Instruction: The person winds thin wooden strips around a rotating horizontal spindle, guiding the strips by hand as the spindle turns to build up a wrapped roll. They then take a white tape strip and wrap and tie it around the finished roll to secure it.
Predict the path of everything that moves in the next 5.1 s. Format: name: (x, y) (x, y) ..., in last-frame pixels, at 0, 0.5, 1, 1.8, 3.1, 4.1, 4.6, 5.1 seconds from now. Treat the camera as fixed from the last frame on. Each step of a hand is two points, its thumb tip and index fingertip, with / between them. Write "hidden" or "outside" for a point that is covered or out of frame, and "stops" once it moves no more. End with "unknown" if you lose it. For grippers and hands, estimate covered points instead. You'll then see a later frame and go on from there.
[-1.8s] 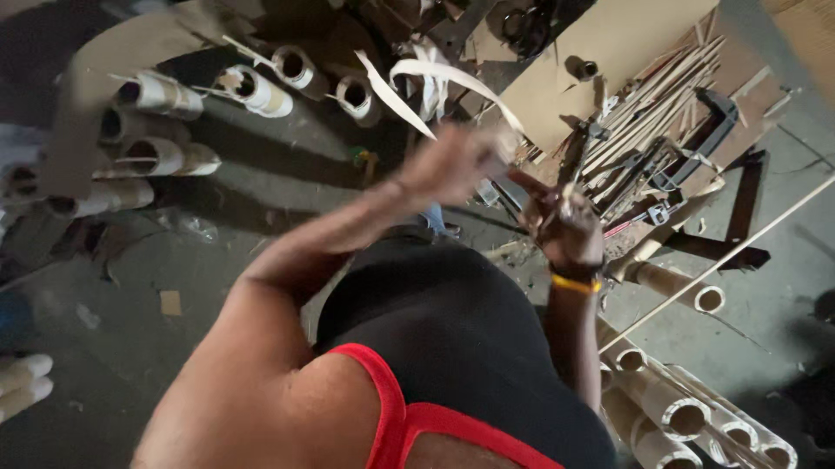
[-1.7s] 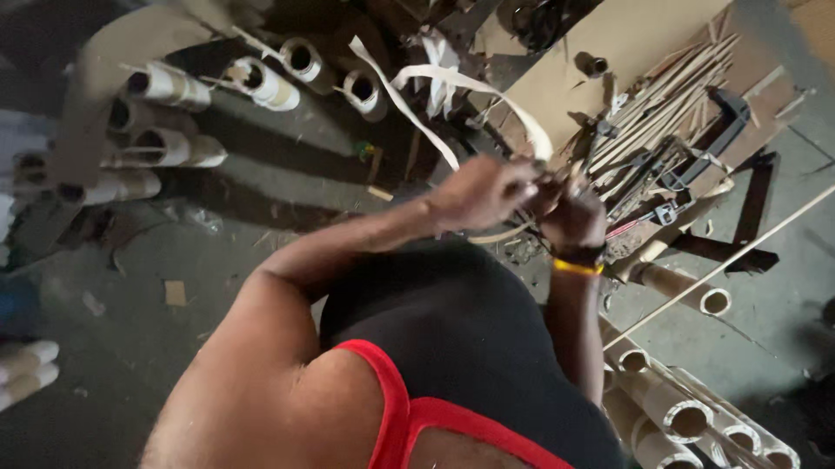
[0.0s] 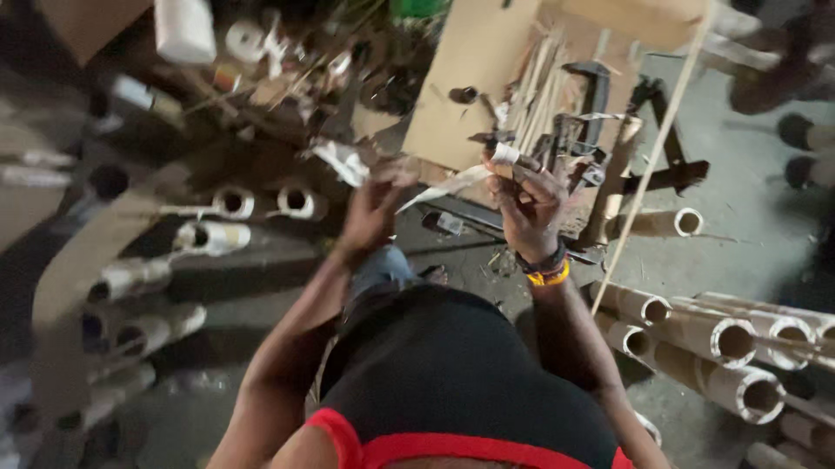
white cloth tape strip: (454, 184) (481, 183) (473, 187) (489, 195) (490, 196) (546, 184) (712, 231) (709, 272)
left hand: (398, 183)/(403, 173) (445, 214)/(438, 216) (481, 200)/(484, 164) (480, 206)/(473, 195) (478, 203)/(487, 186) (523, 190)/(528, 185) (566, 195)/(573, 189) (664, 284)/(703, 268)
right hand: (496, 182)/(492, 167) (527, 171)/(521, 155) (500, 197)/(497, 183) (511, 208)/(497, 185) (507, 197)/(493, 209) (576, 197)/(567, 193) unknown

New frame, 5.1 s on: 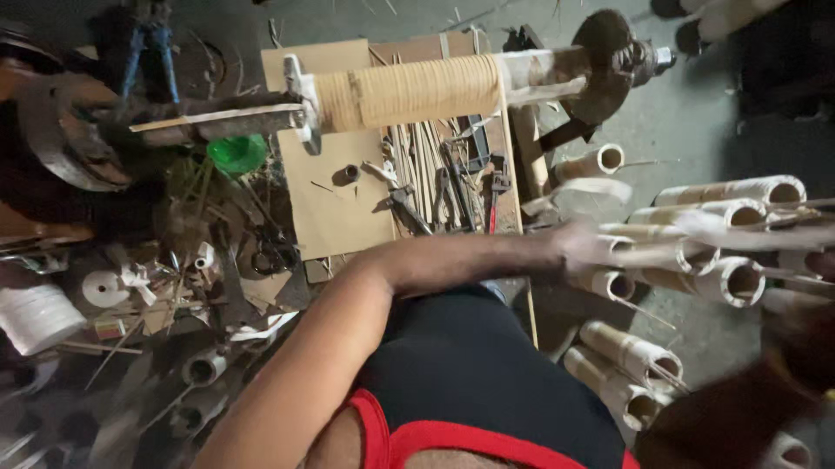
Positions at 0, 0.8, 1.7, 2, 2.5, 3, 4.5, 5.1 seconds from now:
white cloth tape strip: (639, 248) (488, 162) (463, 104) (472, 105) (467, 107) (416, 121) (467, 136) (410, 119)
left hand: (608, 275)/(633, 247) (489, 157)/(492, 164) (455, 99)/(440, 106) (458, 100)/(450, 103) (453, 108)/(433, 119) (402, 129)/(374, 133) (495, 155)/(484, 131) (376, 114)/(359, 135)

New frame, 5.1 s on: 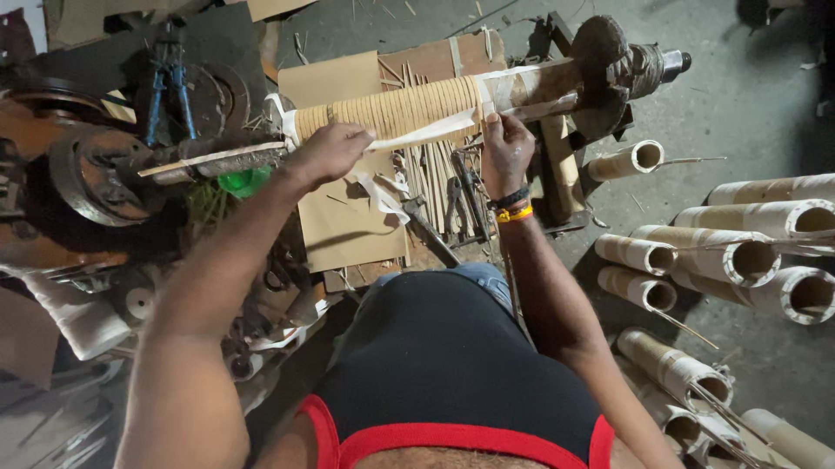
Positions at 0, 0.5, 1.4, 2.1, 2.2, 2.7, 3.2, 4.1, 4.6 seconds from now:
white cloth tape strip: (411, 135) (412, 155) (418, 129) (257, 133) (217, 63) (626, 54) (630, 213) (510, 110) (513, 109)
left hand: (374, 135)/(361, 154) (388, 234)/(357, 184) (386, 135)/(377, 151) (226, 180)/(191, 179) (248, 166)/(214, 161) unknown
right hand: (494, 114)/(486, 115) (494, 114)/(486, 121) (494, 114)/(487, 118) (489, 118)/(481, 123) (486, 118)/(478, 124) (469, 118)/(463, 119) (472, 103)/(462, 107) (500, 100)/(484, 113) (505, 97)/(489, 103)

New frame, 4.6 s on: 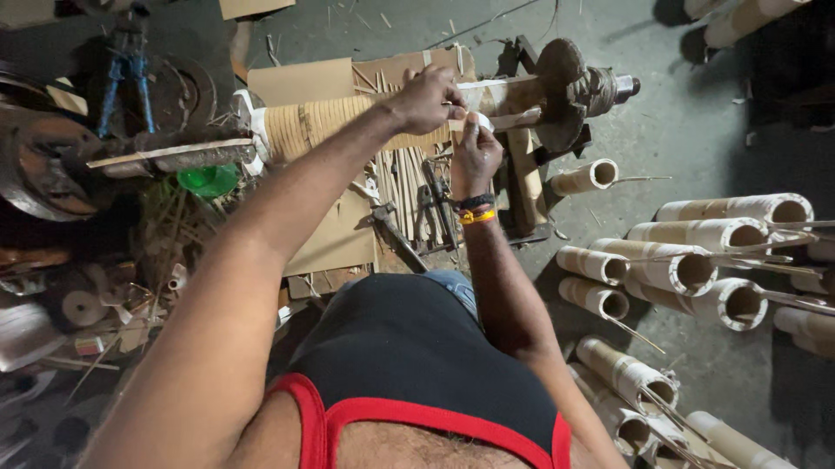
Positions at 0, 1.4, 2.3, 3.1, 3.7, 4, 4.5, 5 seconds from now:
white cloth tape strip: (481, 121) (468, 120) (434, 171) (431, 155) (442, 155) (434, 164) (428, 166) (443, 165)
left hand: (467, 117)/(461, 111) (473, 119)/(467, 111) (436, 153)/(450, 161) (414, 158)/(406, 168) (426, 159)/(412, 174) (412, 173)/(402, 184) (413, 177)/(401, 191) (419, 190)/(412, 195)
right hand: (474, 109)/(459, 114) (470, 128)/(464, 132) (478, 130)/(472, 142) (471, 131)/(470, 138) (480, 129)/(492, 149) (475, 133)/(477, 136) (475, 129)/(471, 130) (478, 131)/(475, 137)

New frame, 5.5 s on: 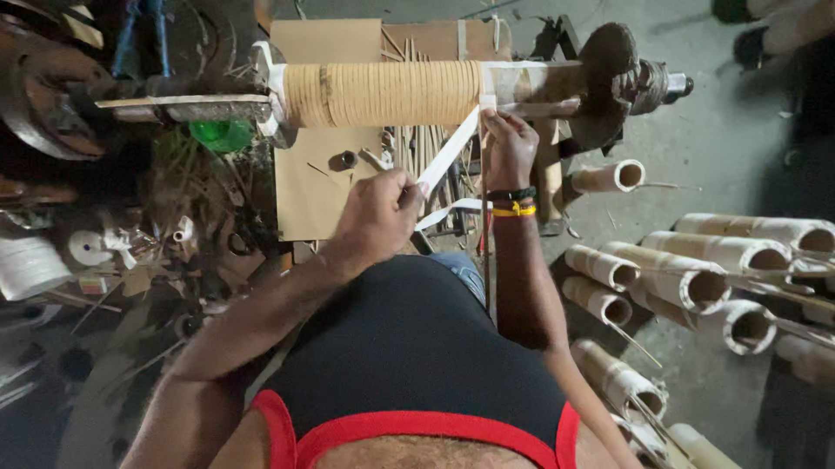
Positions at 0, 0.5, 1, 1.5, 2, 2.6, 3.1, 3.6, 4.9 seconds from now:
white cloth tape strip: (441, 162) (449, 149) (447, 161) (504, 167) (523, 208) (497, 252) (571, 254) (453, 206) (499, 196)
left hand: (424, 187)/(414, 196) (418, 175)/(408, 185) (427, 187)/(422, 194) (533, 229)/(520, 216) (505, 132)/(486, 149) (473, 147)/(470, 153) (480, 152)/(469, 162) (448, 169)/(432, 183) (523, 256)/(505, 259)
right hand: (490, 112)/(487, 109) (502, 108)/(500, 103) (501, 111)/(498, 117) (469, 144)/(489, 131) (474, 136)/(471, 134) (461, 175)/(437, 188) (643, 309)/(634, 310) (635, 273)/(632, 276) (483, 150)/(483, 136)

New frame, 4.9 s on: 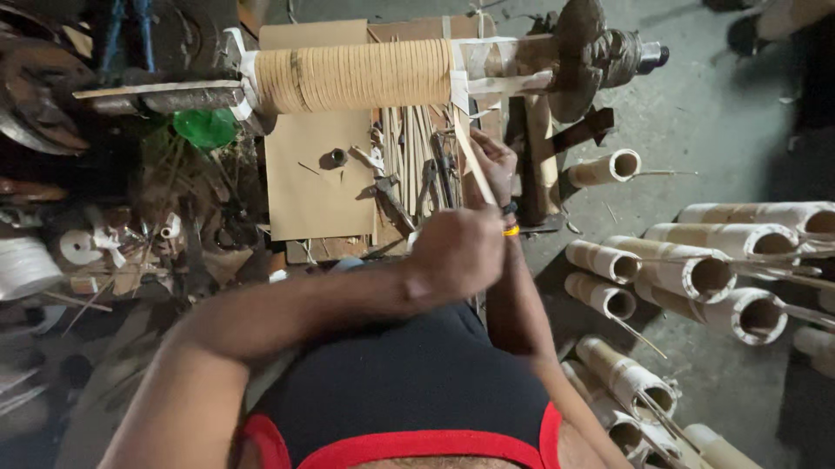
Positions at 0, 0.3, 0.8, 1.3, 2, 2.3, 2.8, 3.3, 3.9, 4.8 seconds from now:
white cloth tape strip: (479, 176) (512, 172) (485, 214) (497, 219) (439, 176) (443, 171) (483, 194) (494, 211) (561, 212) (459, 292)
left hand: (505, 236)/(488, 241) (562, 233)/(551, 234) (456, 131)/(454, 140) (467, 155)/(463, 159) (430, 190)/(414, 206) (436, 187)/(423, 199) (485, 213)/(474, 218) (500, 272)/(485, 261) (477, 143)/(465, 139) (511, 172)/(503, 187)
right hand: (469, 139)/(469, 126) (466, 140)/(463, 131) (464, 150)/(443, 162) (531, 224)/(507, 217) (544, 212)/(528, 204) (487, 185)/(482, 187) (476, 199)/(484, 173) (482, 177)/(486, 160) (648, 260)/(614, 221) (435, 443)/(455, 434)

